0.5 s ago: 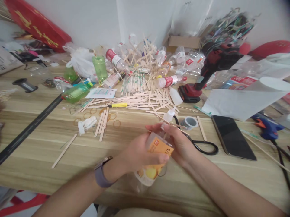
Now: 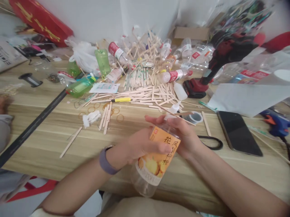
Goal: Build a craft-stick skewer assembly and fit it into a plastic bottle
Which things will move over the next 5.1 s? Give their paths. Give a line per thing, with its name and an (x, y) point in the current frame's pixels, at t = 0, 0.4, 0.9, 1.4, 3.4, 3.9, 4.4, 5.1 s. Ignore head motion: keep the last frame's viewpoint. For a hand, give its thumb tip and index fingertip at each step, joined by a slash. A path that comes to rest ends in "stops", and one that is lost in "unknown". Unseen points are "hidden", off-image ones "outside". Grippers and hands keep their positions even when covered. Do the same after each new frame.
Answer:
clear plastic bottle with orange label: (156, 156) (149, 130) (137, 115) (141, 121) (142, 124) (144, 123) (148, 114) (148, 117)
left hand: (174, 148)/(178, 142) (157, 118)/(160, 119) (136, 104)/(139, 102) (140, 108)/(141, 105) (139, 112)/(144, 107) (140, 110)/(145, 107) (159, 137)/(163, 128) (156, 138)/(157, 125)
right hand: (164, 120)/(160, 123) (162, 106)/(152, 112) (154, 140)/(154, 138) (155, 139)/(154, 149) (156, 144)/(154, 149) (157, 143)/(153, 151) (160, 141)/(154, 147) (170, 129)/(166, 136)

